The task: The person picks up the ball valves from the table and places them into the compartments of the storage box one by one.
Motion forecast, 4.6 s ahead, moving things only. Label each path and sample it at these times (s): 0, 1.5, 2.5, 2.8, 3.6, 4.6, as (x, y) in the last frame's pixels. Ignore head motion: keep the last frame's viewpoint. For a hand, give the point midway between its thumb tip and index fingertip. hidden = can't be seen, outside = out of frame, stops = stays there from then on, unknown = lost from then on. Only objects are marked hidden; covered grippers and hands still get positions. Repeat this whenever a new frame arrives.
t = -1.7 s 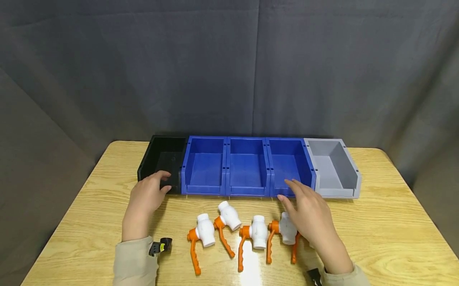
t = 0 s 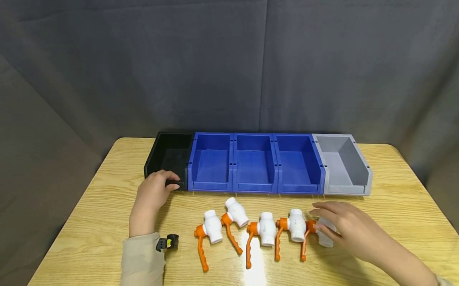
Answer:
white ball valve with orange handle: (319, 231) (317, 231) (338, 208) (346, 199) (350, 180) (341, 163)
right hand: (306, 215) (310, 229) (330, 207) (337, 199) (341, 180) (335, 163)

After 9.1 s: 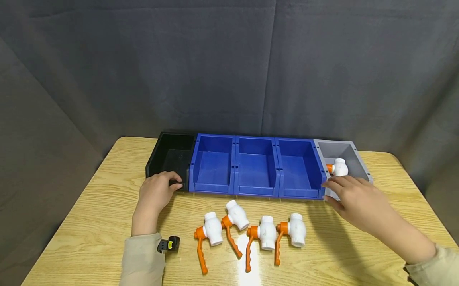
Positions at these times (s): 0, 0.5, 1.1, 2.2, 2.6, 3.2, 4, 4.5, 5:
white ball valve with orange handle: (293, 230) (293, 230) (293, 230) (290, 231) (290, 231) (290, 231) (293, 231) (303, 227) (311, 219)
right hand: (318, 189) (310, 207) (295, 220) (278, 227) (278, 228) (279, 228) (283, 226) (293, 222) (299, 214)

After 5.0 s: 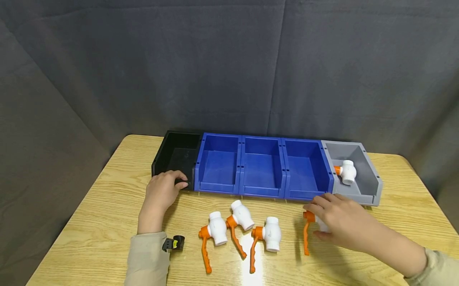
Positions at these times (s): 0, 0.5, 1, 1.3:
white ball valve with orange handle: (317, 221) (320, 202) (318, 185) (317, 174)
right hand: (305, 216) (309, 199) (308, 187) (308, 176)

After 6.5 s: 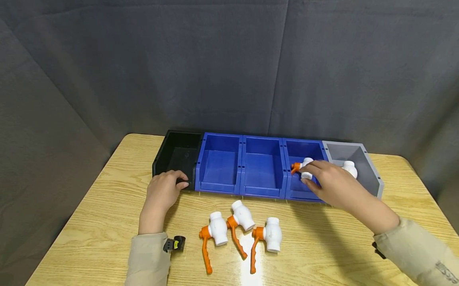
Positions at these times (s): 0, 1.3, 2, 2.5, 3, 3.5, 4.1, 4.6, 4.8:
right hand: (299, 175) (277, 208) (271, 221) (264, 228) (259, 231) (258, 234) stops

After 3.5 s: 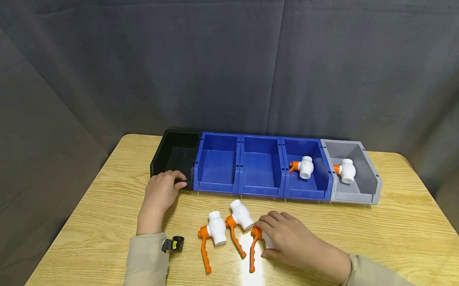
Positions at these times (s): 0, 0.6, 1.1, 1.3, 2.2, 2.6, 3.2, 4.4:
white ball valve with orange handle: (265, 236) (265, 236) (265, 239) (265, 239) (263, 230) (262, 217) (263, 203) (262, 173)
right hand: (257, 233) (257, 233) (257, 235) (257, 235) (256, 226) (255, 215) (258, 202) (257, 176)

